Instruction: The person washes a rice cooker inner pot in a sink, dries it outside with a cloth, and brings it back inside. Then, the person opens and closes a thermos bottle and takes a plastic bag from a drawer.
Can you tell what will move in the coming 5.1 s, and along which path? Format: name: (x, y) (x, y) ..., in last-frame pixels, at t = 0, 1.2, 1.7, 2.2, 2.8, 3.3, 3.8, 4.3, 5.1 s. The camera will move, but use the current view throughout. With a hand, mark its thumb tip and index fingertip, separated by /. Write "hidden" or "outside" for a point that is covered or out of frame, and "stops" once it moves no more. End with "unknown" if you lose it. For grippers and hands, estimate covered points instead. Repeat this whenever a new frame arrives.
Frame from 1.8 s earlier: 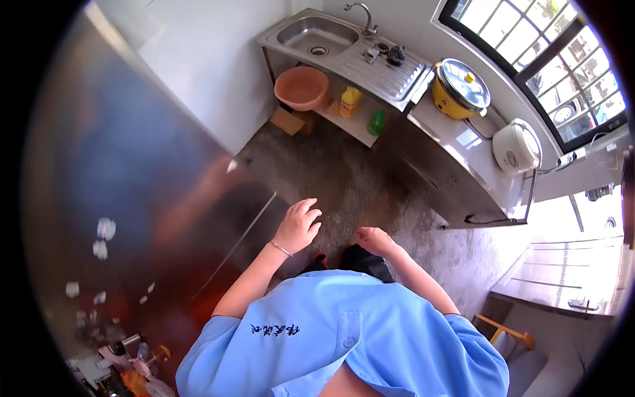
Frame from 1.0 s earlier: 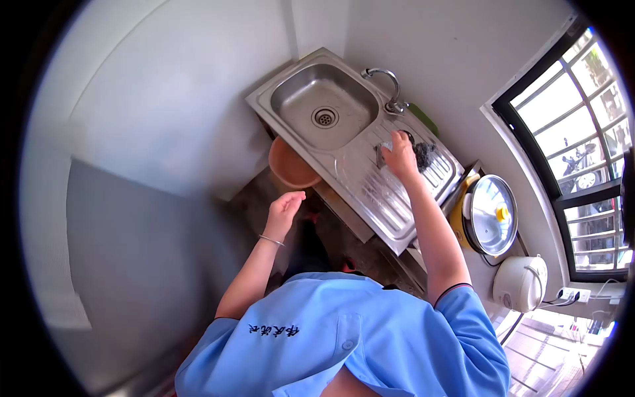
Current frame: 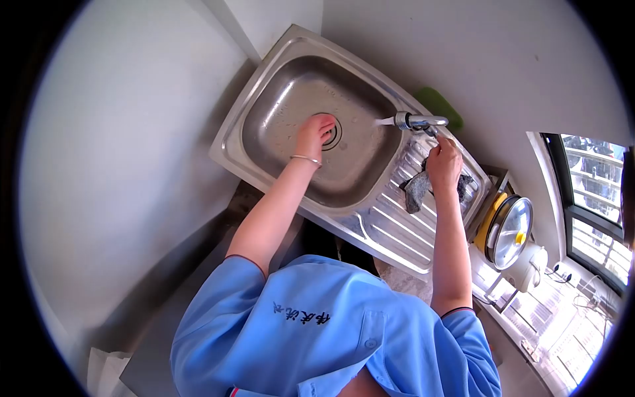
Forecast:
left hand: (320, 114)/(329, 114) (368, 109)/(371, 107) (354, 104)/(362, 102) (350, 109)/(359, 104) (362, 104)/(376, 102) (372, 129)/(376, 119) (345, 159)/(348, 148) (455, 283)/(458, 276) (495, 235)/(492, 233)
right hand: (439, 144)/(439, 136) (369, 94)/(362, 98) (360, 104)/(350, 107) (379, 100)/(367, 100) (353, 110)/(359, 98) (410, 122)/(406, 123) (420, 154)/(423, 151) (445, 320)/(447, 314) (519, 271)/(517, 265)

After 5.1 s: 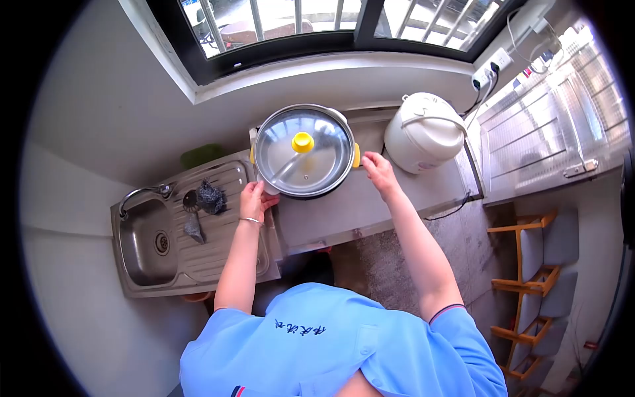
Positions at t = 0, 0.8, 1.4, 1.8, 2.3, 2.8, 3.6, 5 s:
black rice cooker inner pot: hidden hidden hidden hidden hidden hidden (440, 126) (392, 159)
steel steamer tray with yellow-knobbed glass lid: (303, 151) (367, 160) (369, 176) (302, 147) (308, 147) (299, 151) stops
white hinged rice cooker lid: (433, 125) (433, 125) (433, 125) (433, 125) (433, 125) (433, 123) (487, 114) (484, 115)
left hand: (262, 179)/(265, 180) (314, 192)/(315, 188) (316, 196)/(317, 193) (251, 169)/(255, 167) (257, 171)/(261, 168) (305, 219)/(309, 219) (409, 184)/(410, 182) (374, 197)/(344, 165)
right hand: (363, 157)/(364, 154) (418, 130)/(412, 130) (423, 151)/(416, 152) (347, 120)/(344, 124) (347, 128)/(349, 128) (418, 106)/(429, 104) (510, 98)/(500, 94) (441, 170)/(441, 165)

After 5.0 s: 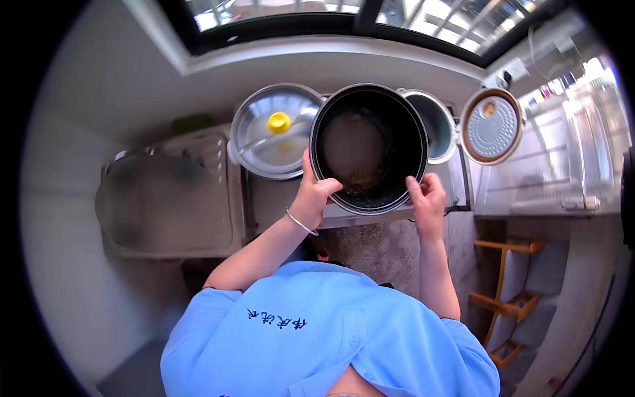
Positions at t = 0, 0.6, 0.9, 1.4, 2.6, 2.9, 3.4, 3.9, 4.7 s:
black rice cooker inner pot: (368, 149) (240, 241) (176, 236) (123, 225) (107, 196) (107, 182) (108, 182) (126, 183) (120, 186)
left hand: (338, 184)/(320, 145) (233, 280)/(211, 252) (175, 272)/(163, 247) (126, 254)/(118, 235) (110, 212)/(97, 206) (113, 200)/(97, 190) (109, 200)/(95, 195) (121, 204)/(121, 197) (114, 209)/(112, 198)
right hand: (420, 174)/(423, 169) (222, 231)/(219, 223) (177, 218)/(174, 213) (138, 232)/(137, 228) (117, 187)/(117, 185) (132, 172)/(131, 169) (146, 144)/(147, 137) (126, 178)/(123, 175) (124, 199)/(125, 196)

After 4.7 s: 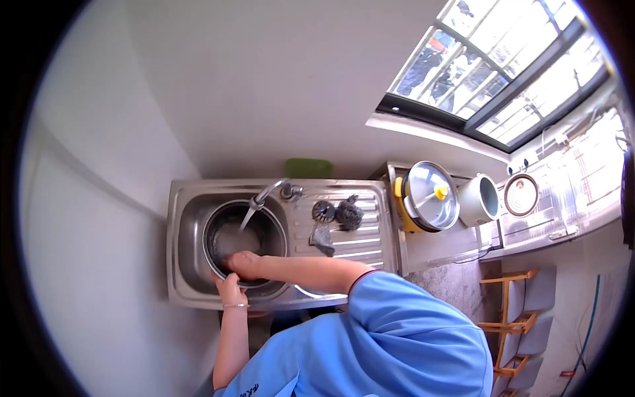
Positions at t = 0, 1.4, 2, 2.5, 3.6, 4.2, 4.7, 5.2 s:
black rice cooker inner pot: (245, 243) (224, 245) (196, 233) (236, 238) (249, 247) (229, 239) (220, 242) (214, 247)
left hand: (237, 274)/(216, 258) (212, 272)/(184, 260) (184, 260)/(163, 251) (230, 263)/(226, 260) (237, 274)/(227, 261) (226, 269)/(224, 263) (215, 271)/(207, 261) (206, 276)/(184, 257)
right hand: (234, 259)/(231, 255) (260, 259)/(256, 252) (282, 249)/(278, 245) (257, 236)/(255, 233) (228, 243)/(230, 249) (276, 210)/(274, 204) (301, 179)/(298, 179) (243, 237)/(240, 234)

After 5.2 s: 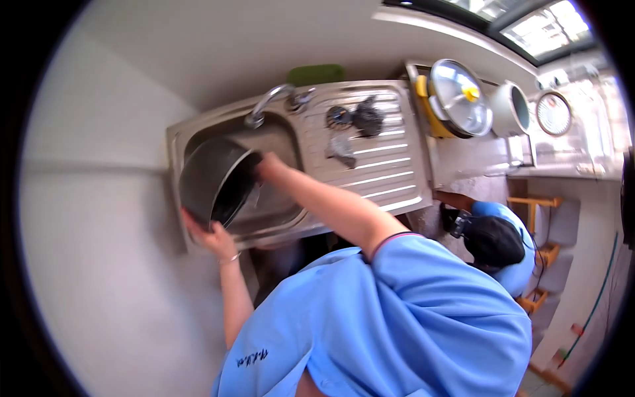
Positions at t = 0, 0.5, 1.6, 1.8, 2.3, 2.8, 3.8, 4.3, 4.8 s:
black rice cooker inner pot: (218, 184) (214, 198) (411, 197) (415, 195) (426, 207) (445, 232) (476, 242) (502, 257) (520, 235)
left hand: (212, 219)/(183, 206) (206, 226)/(187, 215) (393, 199)/(387, 175) (403, 179)/(404, 156) (428, 169)/(434, 165) (455, 207)/(462, 197) (486, 223)/(490, 218) (500, 236)/(508, 232) (515, 221)/(521, 215)
right hand: (250, 163)/(248, 162) (230, 155)/(221, 152) (418, 253)/(414, 251) (421, 288)/(418, 285) (405, 298)/(402, 296) (410, 307)/(407, 304) (445, 391)/outside (452, 308)/(449, 307) (493, 280)/(491, 279)

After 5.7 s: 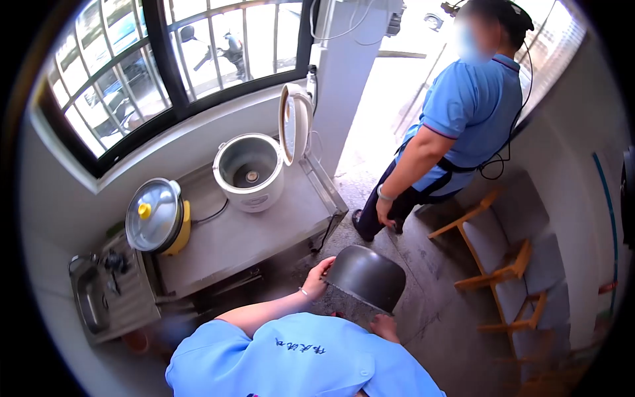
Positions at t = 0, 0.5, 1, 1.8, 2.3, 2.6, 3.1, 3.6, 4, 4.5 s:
black rice cooker inner pot: (365, 279) (396, 225) (422, 156) (396, 89) (374, 57) (356, 47) (310, 38) (277, 31) (245, 35) (212, 42)
left hand: (336, 269)/(338, 255) (374, 235)/(375, 233) (405, 160)/(406, 162) (396, 95)/(396, 96) (374, 62)/(375, 63) (361, 51)/(361, 52) (318, 43)/(318, 43) (283, 33)/(283, 34) (250, 36)/(250, 37) (219, 41)/(218, 43)
right hand: (371, 321)/(377, 316) (410, 263)/(408, 260) (437, 245)/(439, 243) (417, 106)/(416, 103) (410, 98)/(409, 100) (382, 63)/(380, 64) (348, 59)/(348, 60) (292, 34)/(291, 35) (252, 27)/(250, 28) (224, 43)/(223, 44)

